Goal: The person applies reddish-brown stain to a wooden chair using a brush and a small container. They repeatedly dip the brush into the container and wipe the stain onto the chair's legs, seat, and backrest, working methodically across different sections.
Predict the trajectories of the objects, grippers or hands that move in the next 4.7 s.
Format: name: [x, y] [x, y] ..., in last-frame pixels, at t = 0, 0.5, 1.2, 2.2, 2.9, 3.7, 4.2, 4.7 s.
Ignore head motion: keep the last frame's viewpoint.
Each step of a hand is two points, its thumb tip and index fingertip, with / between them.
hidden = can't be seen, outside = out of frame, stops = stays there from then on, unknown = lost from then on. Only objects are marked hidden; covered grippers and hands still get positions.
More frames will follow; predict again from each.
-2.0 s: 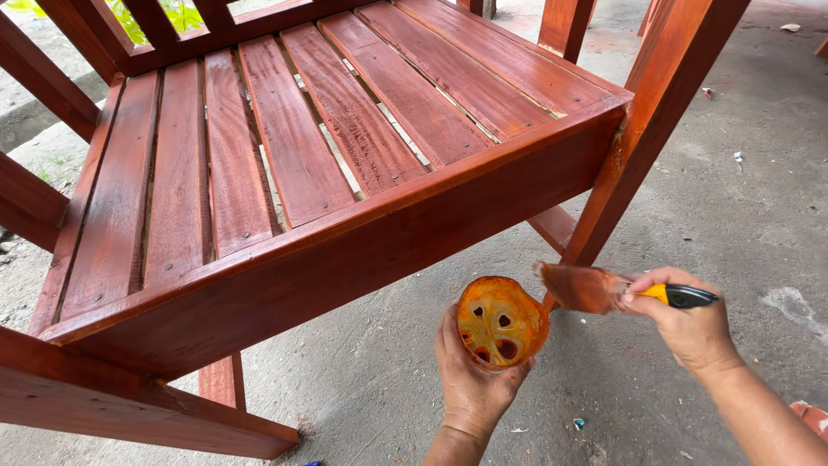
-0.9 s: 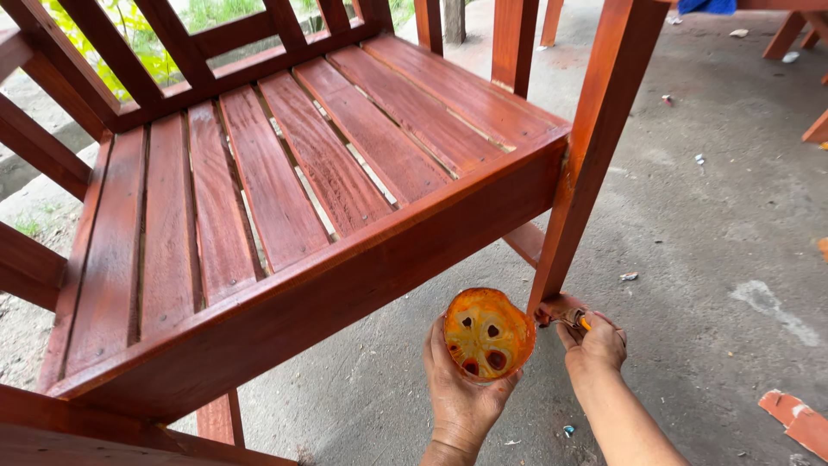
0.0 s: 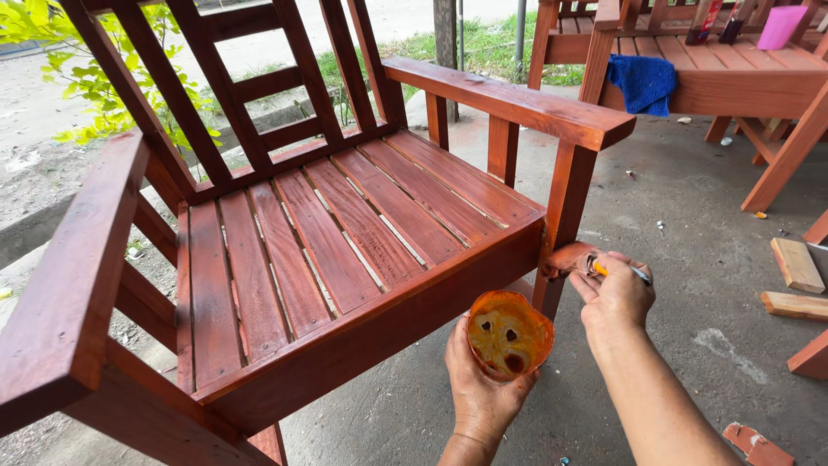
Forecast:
cut plastic bottle stain cup: [508, 335] [503, 322] [504, 300] [497, 301] [497, 309] [502, 324] [502, 346] [518, 377]
cloth-wrapped brush with yellow-black handle: [593, 264] [603, 211] [594, 235] [616, 212] [600, 257] [576, 348] [573, 350] [637, 308]
left hand: [536, 373]/[465, 316] [535, 363]/[458, 297] [532, 342]/[461, 274] [527, 334]/[455, 276] [528, 344]/[457, 284] [526, 359]/[468, 303] [526, 381]/[466, 325] [538, 417]/[481, 349]
right hand: [603, 252]/[616, 253] [624, 204]/[637, 201] [617, 236]/[603, 225] [633, 229]/[620, 223] [611, 260]/[629, 266] [578, 335]/[591, 341] [586, 334]/[583, 331] [639, 312]/[655, 301]

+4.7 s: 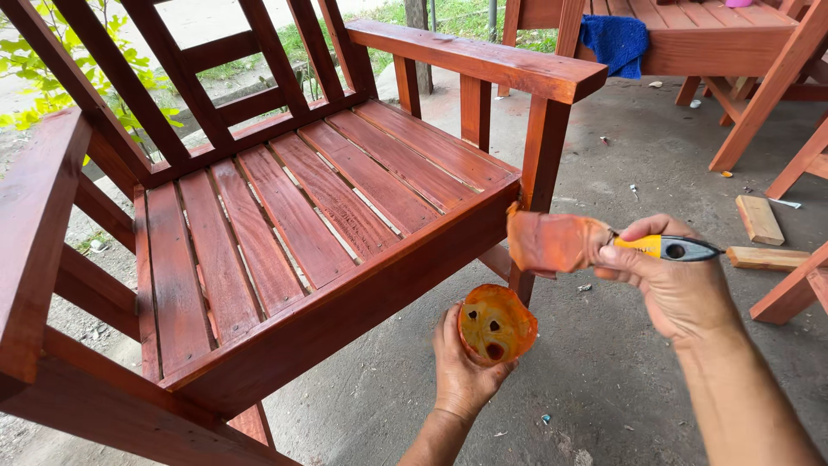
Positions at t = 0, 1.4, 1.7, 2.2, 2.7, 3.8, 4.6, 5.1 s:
cut plastic bottle stain cup: [497, 326] [479, 323] [475, 313] [463, 312] [458, 312] stops
cloth-wrapped brush with yellow-black handle: [608, 245] [513, 311] [585, 266] [517, 259] [521, 210] [503, 235] [530, 216] [517, 179]
left hand: [517, 363]/[459, 303] [498, 359]/[442, 298] [494, 356]/[434, 295] [484, 351]/[423, 294] stops
right hand: [610, 248]/[625, 236] [507, 317]/[511, 309] [591, 261]/[600, 255] [511, 251]/[523, 253] [515, 197]/[527, 203] [492, 242]/[506, 239] [526, 204]/[538, 210] [505, 169]/[516, 162]

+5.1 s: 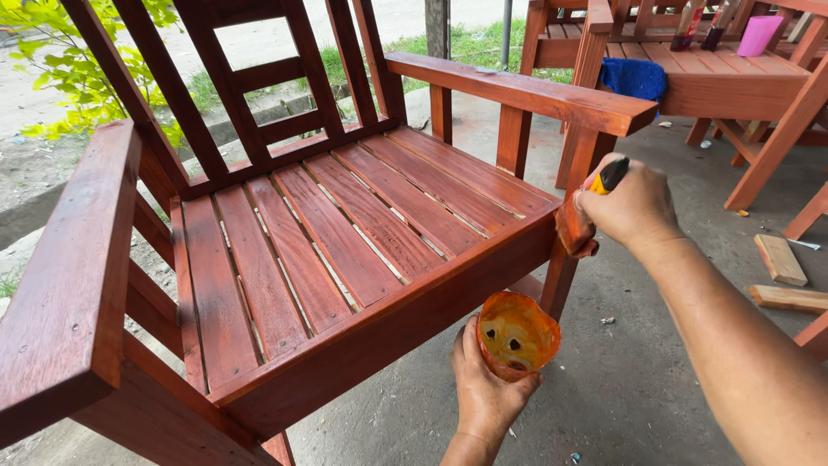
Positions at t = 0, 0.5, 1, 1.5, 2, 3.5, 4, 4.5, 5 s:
cut plastic bottle stain cup: [516, 337] [507, 329] [506, 329] [511, 331] [504, 336] [510, 392] [488, 436] outside outside
cloth-wrapped brush with yellow-black handle: [589, 205] [570, 312] [593, 186] [570, 240] [583, 303] [420, 426] [515, 395] [666, 293] outside
left hand: [544, 381]/[477, 316] [530, 366]/[464, 306] [536, 369]/[466, 308] [539, 375]/[469, 310] [532, 376]/[460, 312] [538, 418]/[453, 378] outside/[436, 431] outside outside
right hand: [576, 194]/[588, 188] [547, 299]/[555, 295] [581, 176]/[599, 181] [559, 247]/[573, 245] [574, 304]/[589, 302] [408, 448]/[418, 441] [519, 410]/[523, 399] [650, 293]/[661, 298] outside

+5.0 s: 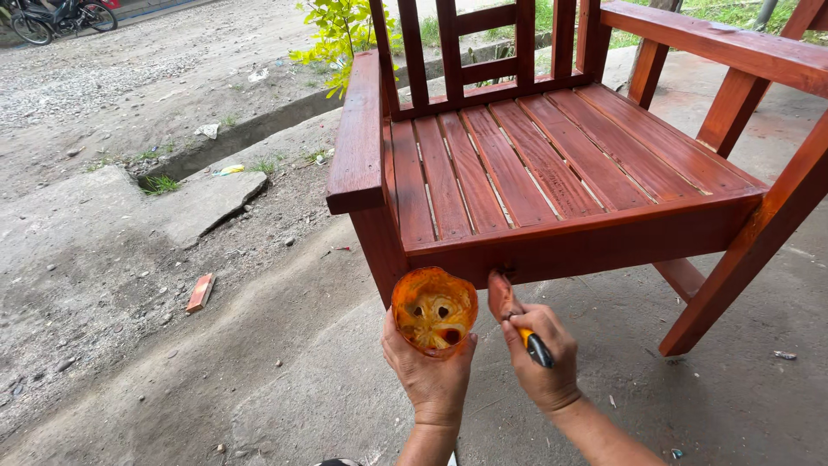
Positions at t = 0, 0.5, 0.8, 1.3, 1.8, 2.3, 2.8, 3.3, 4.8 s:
cut plastic bottle stain cup: [433, 312] [455, 290] [516, 277] [580, 247] [597, 214] [504, 227] [360, 76] outside outside
cloth-wrapped brush with yellow-black handle: [517, 321] [565, 291] [701, 269] [720, 233] [761, 151] [552, 171] [477, 131] outside outside
left hand: [475, 338]/[391, 307] [496, 314]/[414, 285] [555, 303]/[478, 265] [614, 277]/[540, 231] [632, 238]/[550, 195] [503, 190]/[466, 217] [379, 8]/[331, 93] outside outside
right hand: [504, 320]/[516, 318] [565, 297]/[571, 290] [695, 268]/[704, 265] [722, 228]/[730, 231] [755, 148]/[766, 157] [550, 176]/[559, 174] [480, 127]/[489, 127] outside outside

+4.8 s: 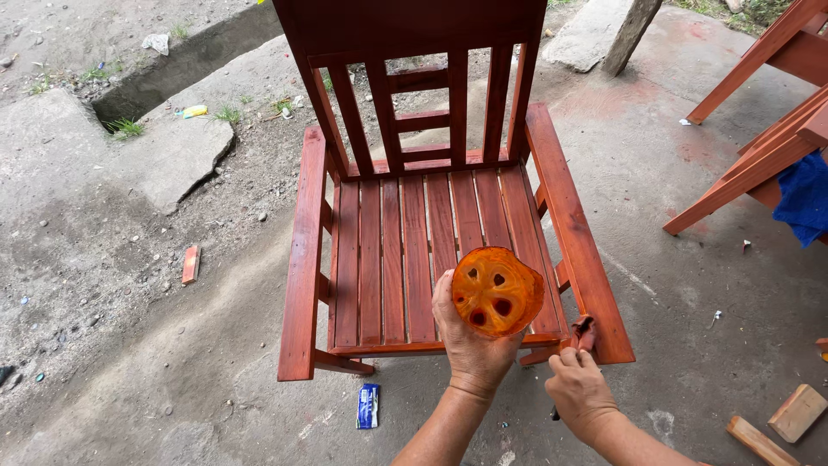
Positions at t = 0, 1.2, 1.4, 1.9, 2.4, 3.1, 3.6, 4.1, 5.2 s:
cut plastic bottle stain cup: [495, 293] [436, 158] [443, 162] [469, 235] [444, 351] [112, 356] [43, 281] [77, 188] [157, 165]
cloth-wrapped brush with yellow-black handle: [576, 349] [516, 131] [523, 148] [582, 161] [458, 365] [53, 423] outside [20, 205] [25, 158]
left hand: [528, 313]/[455, 271] [460, 169]/[407, 149] [468, 175]/[416, 148] [494, 250]/[442, 209] [501, 370]/[399, 316] [172, 374]/[44, 334] [93, 303]/outside [113, 219]/[32, 159] [161, 206]/[148, 128]
right hand: [565, 392]/[565, 392] [511, 154]/[506, 156] [515, 165]/[507, 169] [586, 175]/[588, 166] [449, 385]/[439, 381] [65, 439]/[49, 448] outside [25, 214]/[13, 218] [25, 174]/[14, 166]

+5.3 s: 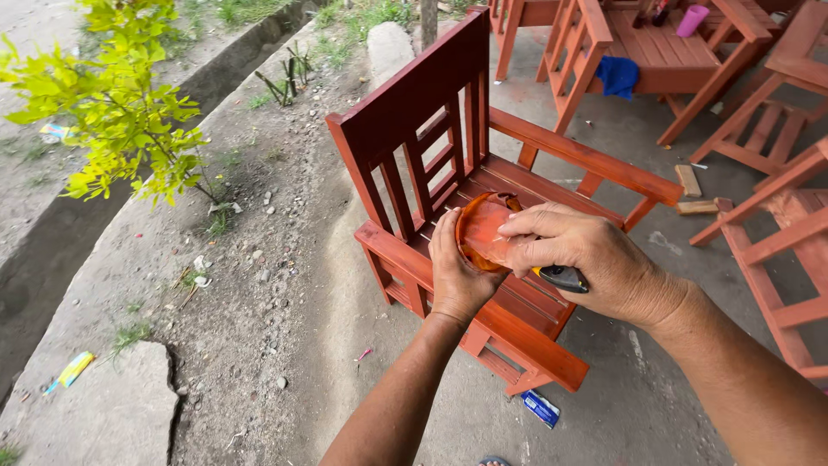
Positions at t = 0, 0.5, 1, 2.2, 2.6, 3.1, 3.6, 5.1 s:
cut plastic bottle stain cup: [488, 232] [489, 260] [493, 349] [461, 353] [452, 335] [444, 322] stops
cloth-wrapped brush with yellow-black handle: [520, 254] [485, 316] [493, 384] [471, 379] [478, 373] [477, 367] [475, 365] [469, 364]
left hand: [517, 265]/[456, 206] [509, 310]/[462, 235] [508, 391]/[474, 309] [466, 372]/[448, 334] [458, 359]/[441, 317] [455, 346]/[428, 307] stops
right hand: [521, 271]/[515, 264] [478, 340]/[466, 327] [493, 395]/[484, 382] [470, 385]/[463, 379] [472, 375]/[467, 374] stops

